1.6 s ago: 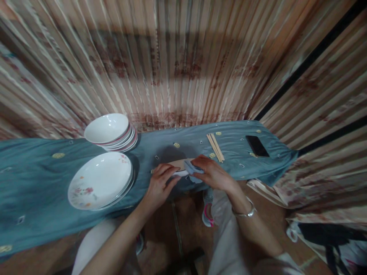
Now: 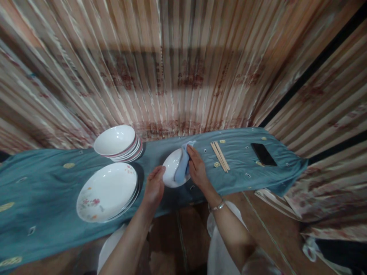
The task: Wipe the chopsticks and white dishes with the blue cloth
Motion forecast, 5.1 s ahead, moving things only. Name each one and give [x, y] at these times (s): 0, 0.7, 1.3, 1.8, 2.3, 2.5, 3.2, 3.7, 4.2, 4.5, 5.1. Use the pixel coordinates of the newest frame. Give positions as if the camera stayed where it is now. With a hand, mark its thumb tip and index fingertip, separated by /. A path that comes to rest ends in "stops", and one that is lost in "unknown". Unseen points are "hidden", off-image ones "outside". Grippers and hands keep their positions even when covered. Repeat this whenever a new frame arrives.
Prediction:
light blue cloth: [183, 163] [183, 162] [181, 176] [173, 175] [175, 169] [178, 170] [175, 178] [175, 167] [185, 160] [185, 164] [178, 175]
small plain white dish: [175, 168] [175, 167] [171, 168] [171, 166] [174, 164] [174, 165] [175, 164] [183, 163] [179, 166] [177, 166] [171, 162]
left hand: [166, 167]/[165, 167] [165, 166]/[165, 166] [159, 166]/[160, 167] [159, 166]/[160, 166] [165, 166]/[165, 167] [164, 165]/[164, 167] [163, 165]/[163, 168] [170, 168]/[170, 167] [170, 167]/[171, 167] [166, 166]/[166, 168] [158, 162]/[158, 162]
right hand: [190, 160]/[186, 146] [185, 159]/[186, 147] [180, 176]/[186, 164] [171, 189]/[172, 173] [174, 175]/[178, 159] [178, 175]/[181, 160] [174, 194]/[172, 181] [171, 180]/[170, 165] [189, 156]/[189, 145] [190, 158]/[191, 152] [183, 174]/[186, 165]

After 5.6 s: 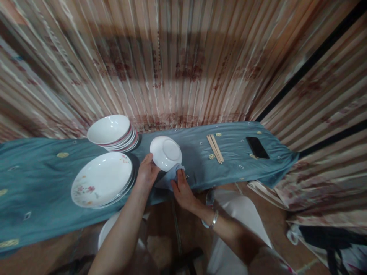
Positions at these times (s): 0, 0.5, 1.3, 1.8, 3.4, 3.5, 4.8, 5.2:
light blue cloth: [173, 174] [169, 179] [170, 162] [177, 157] [184, 154] [184, 154] [169, 165] [174, 162]
small plain white dish: [166, 154] [165, 155] [173, 154] [179, 154] [173, 159] [172, 159] [171, 156] [171, 156]
left hand: [154, 152]/[153, 154] [153, 153]/[152, 154] [165, 156]/[164, 157] [175, 160]/[174, 161] [163, 155]/[161, 155] [161, 154]/[160, 155] [164, 156]/[162, 157] [165, 156]/[164, 158]
right hand: [171, 182]/[176, 168] [171, 191]/[171, 175] [166, 179]/[166, 165] [179, 153]/[179, 140] unknown

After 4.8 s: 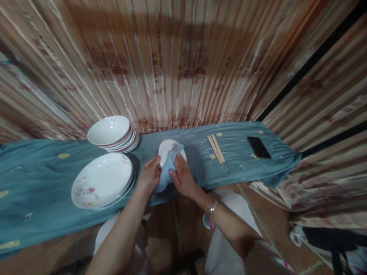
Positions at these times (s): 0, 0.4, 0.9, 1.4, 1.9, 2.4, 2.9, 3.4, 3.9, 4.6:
light blue cloth: [169, 166] [174, 163] [177, 173] [179, 176] [187, 183] [188, 191] [197, 199] [192, 167] [189, 163] [166, 161]
small plain white dish: [171, 157] [171, 157] [171, 158] [178, 154] [178, 161] [179, 164] stops
left hand: [164, 156]/[162, 157] [165, 157]/[164, 159] [164, 155]/[162, 156] [176, 161]/[178, 162] [185, 174]/[190, 176] [174, 175]/[174, 163] [165, 174]/[163, 167] [167, 172]/[162, 164] [169, 170]/[163, 160] [168, 170]/[163, 159]
right hand: [171, 172]/[172, 155] [177, 163]/[178, 150] [180, 173]/[180, 163] [184, 171]/[179, 167] [189, 165]/[181, 171] [188, 174]/[187, 183] [189, 184]/[192, 191] [188, 168]/[186, 161] [192, 168]/[188, 170] [166, 163]/[163, 159]

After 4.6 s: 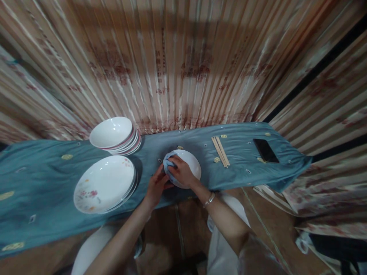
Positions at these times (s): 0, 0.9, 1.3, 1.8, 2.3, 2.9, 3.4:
light blue cloth: [169, 163] [191, 161] [179, 150] [169, 169] [182, 174] [190, 157] [180, 155]
left hand: [171, 174]/[166, 162] [172, 170]/[165, 157] [172, 169]/[166, 158] [169, 171]/[163, 159] [168, 166]/[162, 156] [171, 168]/[165, 155] [174, 173]/[170, 161]
right hand: [169, 167]/[166, 161] [193, 165]/[190, 165] [179, 156]/[175, 151] [172, 172]/[166, 171] [186, 177]/[183, 179] [192, 163]/[187, 159] [181, 164]/[177, 155]

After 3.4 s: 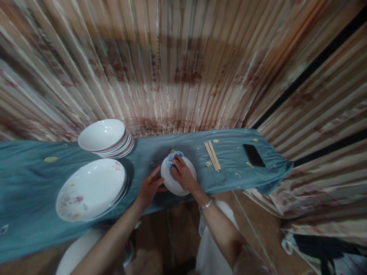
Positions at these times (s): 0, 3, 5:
light blue cloth: [173, 159] [197, 158] [155, 218]
small plain white dish: [178, 175] [194, 140] [193, 141]
white plate with flower pattern: [91, 189] [91, 189] [128, 188]
left hand: [166, 178]/[162, 165] [184, 156]/[179, 149] unknown
right hand: [173, 168]/[170, 160] [202, 149]/[198, 150] [155, 197]/[157, 177]

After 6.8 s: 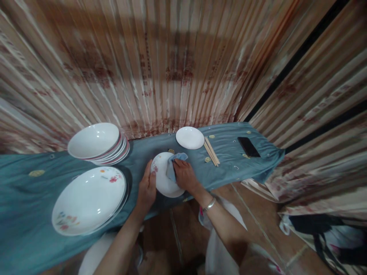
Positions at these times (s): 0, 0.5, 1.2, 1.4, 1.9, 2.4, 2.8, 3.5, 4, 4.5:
light blue cloth: [174, 165] [170, 195] [165, 163] [173, 164] [176, 185] [167, 199] [161, 182] [176, 165] [176, 187] [168, 154]
left hand: [154, 172]/[152, 161] [152, 170]/[151, 160] [155, 173]/[154, 161] [155, 173]/[154, 162] [155, 171]/[153, 161] [155, 171]/[154, 160] [155, 172]/[154, 161] [157, 173]/[156, 161] [156, 171]/[155, 160] [163, 175]/[162, 161]
right hand: [176, 171]/[171, 165] [170, 192]/[165, 191] [164, 172]/[162, 160] [170, 176]/[170, 163] [180, 186]/[177, 184] [168, 194]/[165, 192] [160, 181]/[153, 171] [176, 165]/[173, 160] [179, 184]/[173, 181] [168, 165]/[161, 157]

